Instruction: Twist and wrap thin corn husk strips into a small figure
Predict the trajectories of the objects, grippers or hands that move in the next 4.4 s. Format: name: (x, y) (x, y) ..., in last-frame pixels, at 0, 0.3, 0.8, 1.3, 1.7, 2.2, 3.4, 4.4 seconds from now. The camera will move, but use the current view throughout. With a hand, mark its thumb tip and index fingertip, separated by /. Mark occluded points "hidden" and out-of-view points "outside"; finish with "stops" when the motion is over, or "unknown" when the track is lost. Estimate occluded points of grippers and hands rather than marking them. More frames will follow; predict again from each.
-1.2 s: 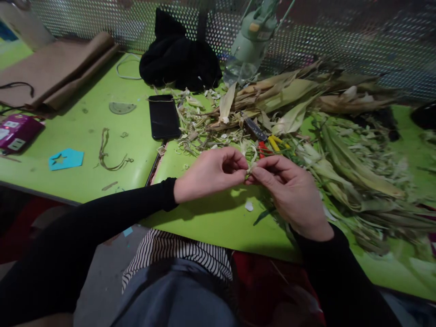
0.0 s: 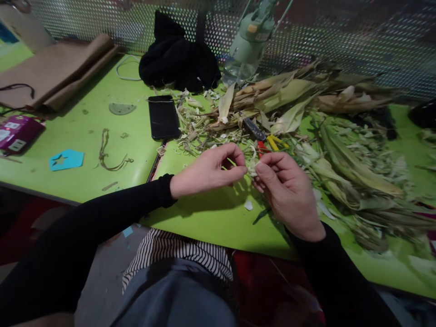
small corn husk strip figure: (251, 170) (251, 170) (251, 160) (256, 165) (254, 163) (251, 168) (253, 167) (255, 174)
left hand: (248, 171)/(243, 167) (254, 169)/(243, 173) (257, 163)/(240, 164) (255, 164)/(243, 166) (254, 170)/(244, 162) (258, 167)/(249, 164) (260, 166)/(244, 172) (263, 181)/(246, 182)
right hand: (255, 163)/(256, 166) (254, 161)/(257, 165) (248, 164)/(253, 169) (258, 169)/(261, 178) (252, 169)/(254, 174) (249, 176)/(247, 183) (253, 167)/(255, 172) (259, 164)/(255, 167)

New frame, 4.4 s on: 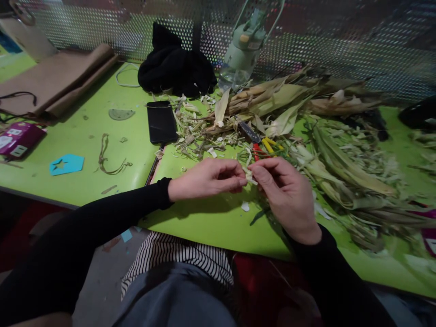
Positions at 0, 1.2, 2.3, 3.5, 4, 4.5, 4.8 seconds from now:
small corn husk strip figure: (249, 175) (247, 171) (244, 179) (248, 175) (247, 174) (238, 191) (238, 190)
left hand: (257, 182)/(241, 183) (251, 178)/(243, 171) (238, 184)/(237, 180) (252, 181)/(238, 187) (244, 176)/(237, 183) (239, 191)/(230, 194) (234, 197)/(223, 194)
right hand: (253, 165)/(250, 169) (258, 162)/(252, 168) (244, 179)/(251, 197) (257, 169)/(255, 185) (239, 180)/(242, 172) (234, 194)/(239, 192) (240, 198)/(240, 198)

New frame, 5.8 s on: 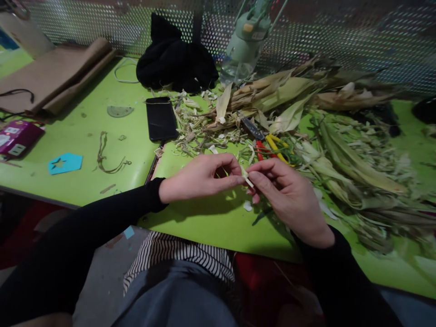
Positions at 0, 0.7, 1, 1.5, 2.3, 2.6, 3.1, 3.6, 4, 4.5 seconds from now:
small corn husk strip figure: (245, 176) (247, 171) (243, 174) (249, 194) (243, 170) (243, 170) (243, 179) (246, 170) (248, 180) (249, 185)
left hand: (246, 179)/(238, 180) (247, 180)/(246, 167) (247, 180)/(247, 170) (255, 206)/(249, 192) (243, 172)/(241, 166) (244, 172)/(241, 169) (242, 179)/(238, 177) (250, 173)/(247, 171) (257, 186)/(246, 182) (254, 185)/(248, 183)
right hand: (245, 172)/(246, 174) (249, 172)/(249, 183) (246, 174)/(249, 186) (251, 189)/(265, 207) (240, 178)/(242, 184) (240, 178)/(240, 184) (241, 187)/(246, 206) (248, 174)/(249, 177) (249, 182)/(262, 206) (242, 194)/(254, 217)

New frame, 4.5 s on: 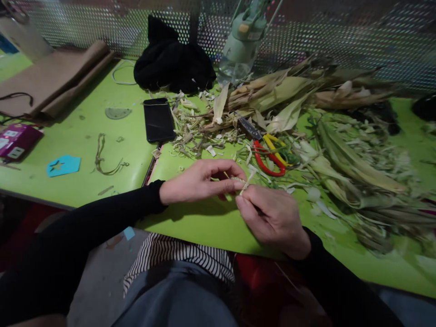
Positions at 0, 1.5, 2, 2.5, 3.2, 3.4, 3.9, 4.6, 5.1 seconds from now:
small corn husk strip figure: (245, 185) (241, 177) (240, 178) (241, 184) (247, 180) (243, 183) (242, 182) (243, 182) (242, 179)
left hand: (250, 185)/(245, 184) (247, 179)/(238, 176) (242, 181)/(240, 182) (238, 183)/(247, 170) (248, 182)/(245, 177) (246, 183)/(241, 177) (248, 180)/(233, 184) (242, 179)/(232, 182) (252, 177)/(236, 177)
right hand: (238, 194)/(251, 217) (243, 182)/(241, 183) (243, 182)/(241, 183) (243, 184)/(237, 189) (248, 187)/(245, 196) (246, 187)/(243, 190) (246, 182)/(240, 183) (252, 188)/(256, 205) (257, 175)/(249, 188)

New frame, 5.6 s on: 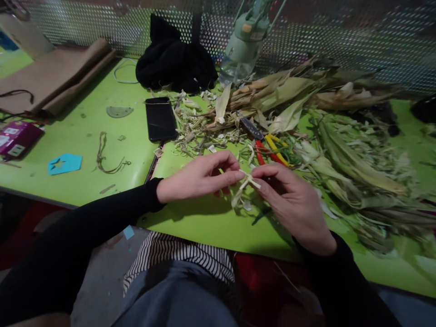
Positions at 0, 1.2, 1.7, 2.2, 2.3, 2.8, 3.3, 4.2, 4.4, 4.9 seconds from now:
small corn husk strip figure: (247, 181) (245, 174) (247, 175) (243, 179) (243, 179) (248, 166) (243, 167) (238, 168) (233, 158) (241, 167)
left hand: (257, 178)/(237, 179) (247, 181)/(248, 168) (251, 182)/(244, 175) (241, 181)/(239, 179) (241, 182)/(240, 178) (250, 172)/(240, 171) (254, 175)/(238, 173) (242, 174)/(234, 165) (237, 164)/(234, 157) (244, 175)/(238, 169)
right hand: (249, 178)/(247, 178) (253, 175)/(253, 176) (250, 183)/(254, 179) (247, 185)/(241, 184) (246, 187)/(241, 186) (261, 170)/(260, 157) (247, 171)/(244, 168) (257, 166)/(256, 164) (266, 163)/(264, 160) (248, 168)/(242, 165)

